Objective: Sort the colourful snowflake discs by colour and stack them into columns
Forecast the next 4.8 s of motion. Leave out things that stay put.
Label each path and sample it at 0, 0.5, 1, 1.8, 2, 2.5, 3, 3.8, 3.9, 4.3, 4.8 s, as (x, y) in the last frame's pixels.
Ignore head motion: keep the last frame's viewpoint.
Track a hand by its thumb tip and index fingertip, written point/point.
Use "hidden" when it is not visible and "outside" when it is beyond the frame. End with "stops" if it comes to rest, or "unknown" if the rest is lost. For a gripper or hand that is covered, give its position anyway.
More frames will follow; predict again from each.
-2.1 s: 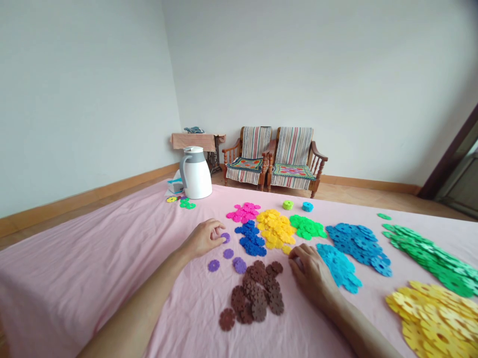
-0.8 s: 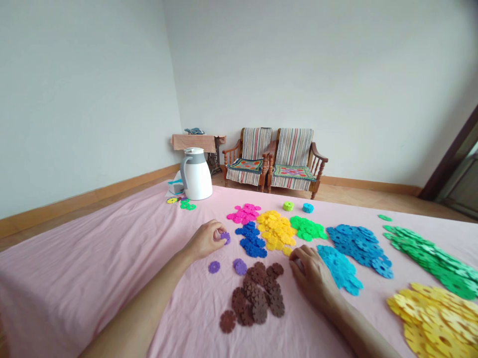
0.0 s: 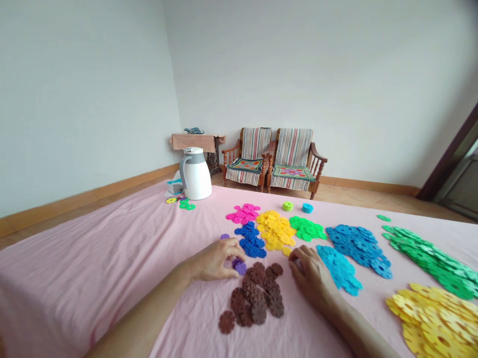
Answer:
purple snowflake disc: (240, 268) (227, 235) (231, 241) (231, 241) (231, 242) (227, 232) (225, 236) hidden hidden hidden hidden
purple snowflake disc: (237, 264) (237, 264) (237, 264) (237, 264) (237, 264) (237, 264) (237, 264) (237, 264) (237, 264) (233, 260) (225, 235)
left hand: (240, 278)/(251, 266) (224, 240)/(228, 234) (222, 239)/(226, 234) (228, 248)/(236, 234) (230, 249)/(238, 238) (228, 239)/(233, 231) (226, 241)/(229, 234) (236, 272)/(243, 264) (235, 271)/(241, 264) (229, 265)/(235, 258) (223, 240)/(227, 234)

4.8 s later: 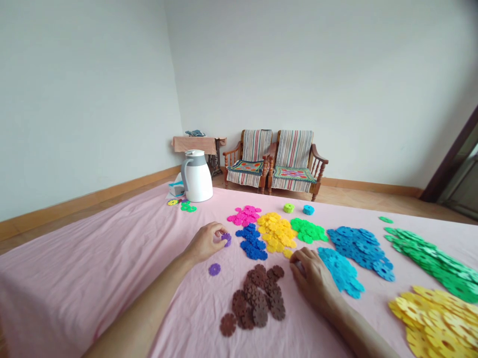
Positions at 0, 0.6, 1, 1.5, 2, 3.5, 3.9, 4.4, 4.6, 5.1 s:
purple snowflake disc: (214, 270) (214, 270) (215, 269) (222, 235) (226, 236) hidden hidden hidden hidden hidden
left hand: (224, 242)/(228, 237) (220, 255)/(221, 251) (210, 275)/(218, 267) (223, 233)/(220, 234) (227, 232)/(225, 233) (233, 240)/(239, 236) (228, 247)/(234, 232) (227, 247)/(235, 233) (226, 247)/(236, 237) (224, 240)/(232, 234)

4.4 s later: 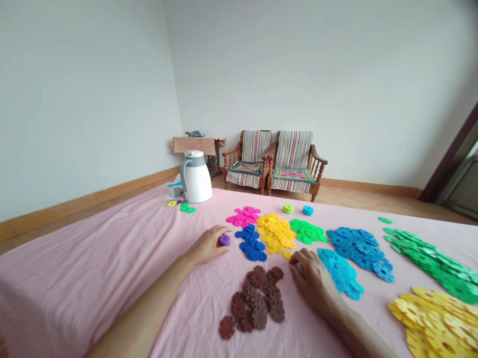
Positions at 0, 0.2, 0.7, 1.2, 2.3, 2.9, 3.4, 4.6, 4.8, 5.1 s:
stack of purple snowflake discs: (224, 241) (224, 240) (224, 236) (219, 226) stops
pile of dark blue snowflake discs: (251, 243) (251, 243) (251, 243) (251, 243) (252, 244) (256, 242) (255, 243) (241, 251) (241, 253) (237, 252)
left hand: (226, 248)/(235, 234) (225, 248)/(235, 238) (223, 241)/(231, 235) (219, 229)/(225, 221) (253, 235)/(251, 224) (268, 253)/(257, 233) (263, 250)/(261, 236) (242, 246)/(245, 245) (250, 256)/(255, 248) (244, 251)/(247, 250)
right hand: (295, 265)/(291, 269) (295, 265)/(291, 269) (295, 264)/(292, 269) (295, 264)/(291, 268) (296, 264)/(291, 267) (295, 265)/(291, 268) (269, 298)/(264, 285) (273, 291)/(268, 286) (259, 304)/(253, 295) (213, 353)/(213, 318)

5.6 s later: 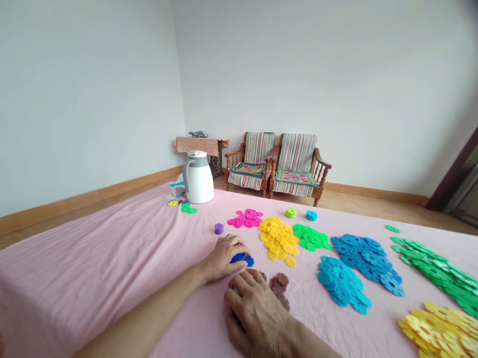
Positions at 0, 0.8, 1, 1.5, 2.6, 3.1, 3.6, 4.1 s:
pile of dark blue snowflake discs: (239, 261) (234, 276) stops
pile of brown snowflake discs: (261, 299) (281, 303) stops
dark blue snowflake disc: hidden hidden hidden hidden hidden hidden (234, 264) (221, 247)
left hand: (249, 266)/(252, 257) (232, 248)/(237, 248) (218, 251)/(225, 246) (221, 256)/(225, 251) (221, 256)/(224, 250) (229, 259)/(231, 249) (235, 276)/(241, 264) (222, 254)/(225, 247)
right hand: (229, 319)/(230, 312) (270, 309)/(270, 313) (271, 305)/(273, 312) (270, 303)/(273, 312) stops

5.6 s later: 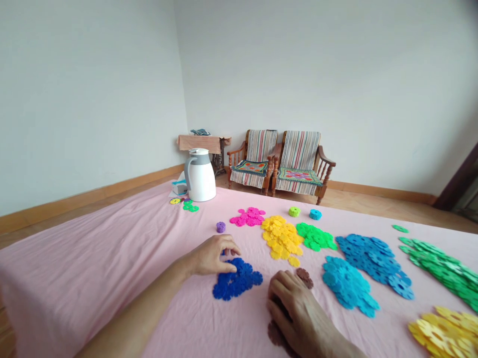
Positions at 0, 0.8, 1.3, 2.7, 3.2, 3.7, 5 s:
dark blue snowflake disc: (237, 263) (223, 245) (224, 248) hidden hidden hidden hidden
left hand: (236, 272)/(241, 258) (222, 251)/(226, 244) (222, 254)/(226, 248) (221, 250)/(227, 245) (221, 256)/(227, 247) (222, 257)/(230, 248) (230, 252)/(235, 242)

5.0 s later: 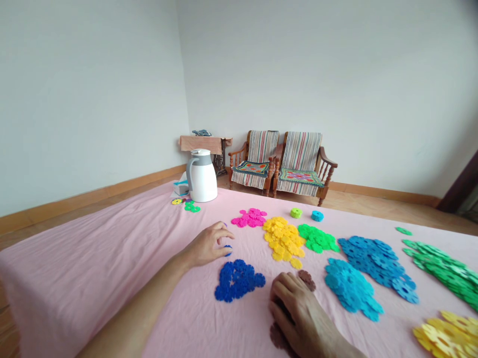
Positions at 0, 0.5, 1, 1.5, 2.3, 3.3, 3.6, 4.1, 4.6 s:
dark blue snowflake disc: hidden (239, 266) (237, 267) (236, 267) (228, 249) (233, 254) (234, 255) (230, 244) (226, 249)
left hand: (232, 253)/(237, 243) (238, 273)/(248, 265) (235, 275)/(246, 269) (236, 273)/(243, 269) (225, 252)/(231, 247) (229, 260)/(242, 254) (231, 261)/(241, 257) (226, 251)/(234, 243) (222, 257)/(232, 243)

